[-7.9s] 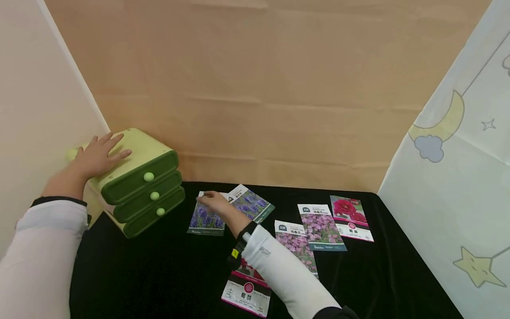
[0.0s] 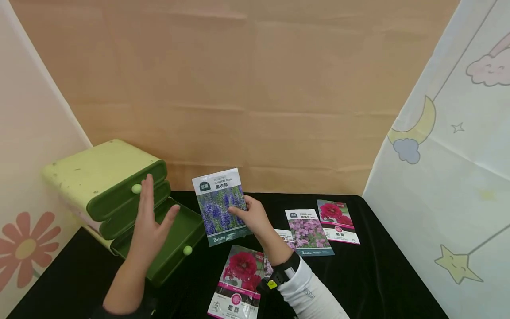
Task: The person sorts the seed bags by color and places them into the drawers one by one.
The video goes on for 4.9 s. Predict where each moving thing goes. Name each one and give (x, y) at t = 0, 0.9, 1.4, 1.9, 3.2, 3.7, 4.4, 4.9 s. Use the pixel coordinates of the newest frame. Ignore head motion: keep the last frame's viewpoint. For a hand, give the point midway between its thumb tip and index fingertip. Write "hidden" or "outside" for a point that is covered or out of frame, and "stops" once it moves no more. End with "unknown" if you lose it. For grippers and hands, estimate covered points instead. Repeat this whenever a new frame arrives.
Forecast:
lavender seed packet: (222, 206) (218, 228) (210, 232) (187, 231) (163, 230) (162, 232) (164, 234) (169, 232)
lavender seed packet: hidden (241, 209) (241, 209) (241, 209) (233, 211) (235, 211) (246, 205) (249, 193)
left hand: (164, 190) (211, 228) (203, 232) (176, 230) (154, 238) (146, 239) (144, 233) (147, 228)
right hand: (232, 205) (230, 222) (225, 224) (236, 204) (242, 211) (243, 213) (252, 203) (255, 192)

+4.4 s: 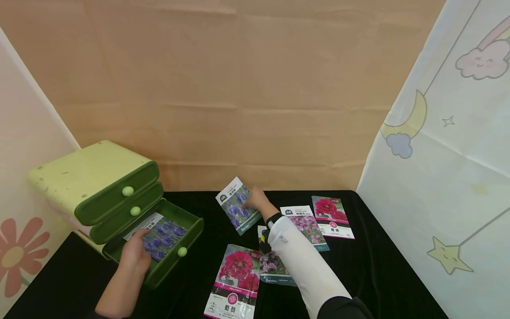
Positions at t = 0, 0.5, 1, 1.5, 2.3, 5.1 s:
lavender seed packet: (158, 236) (161, 236) (144, 244) stops
lavender seed packet: (238, 206) (240, 193) (218, 221) (216, 232) (211, 240) (160, 231)
left hand: (136, 236) (140, 230) (181, 221) (205, 228) (205, 234) (152, 229)
right hand: (247, 201) (250, 190) (237, 216) (235, 225) (228, 230) (183, 255)

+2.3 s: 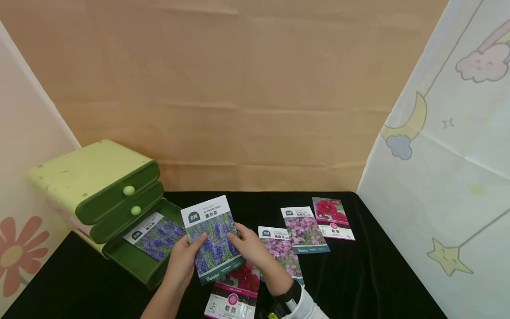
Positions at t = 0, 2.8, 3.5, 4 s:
green bottom drawer: (158, 263) (172, 255) (170, 256) hidden
lavender seed packet: (214, 239) (161, 231) (157, 229) (157, 229)
left hand: (206, 234) (153, 229) (101, 157) unknown
right hand: (229, 230) (184, 255) (183, 255) unknown

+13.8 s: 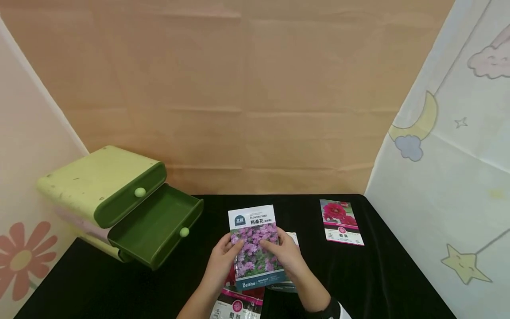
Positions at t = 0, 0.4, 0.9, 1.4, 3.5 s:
pink cosmos seed packet: (257, 247) (252, 252) (232, 246) (188, 228) (157, 217)
pink cosmos seed packet: (286, 273) (286, 273) (286, 273) (286, 273) (278, 262)
left hand: (244, 238) (245, 241) (219, 237) (172, 224) (140, 217)
right hand: (266, 234) (262, 235) (282, 238) (296, 253) (293, 258)

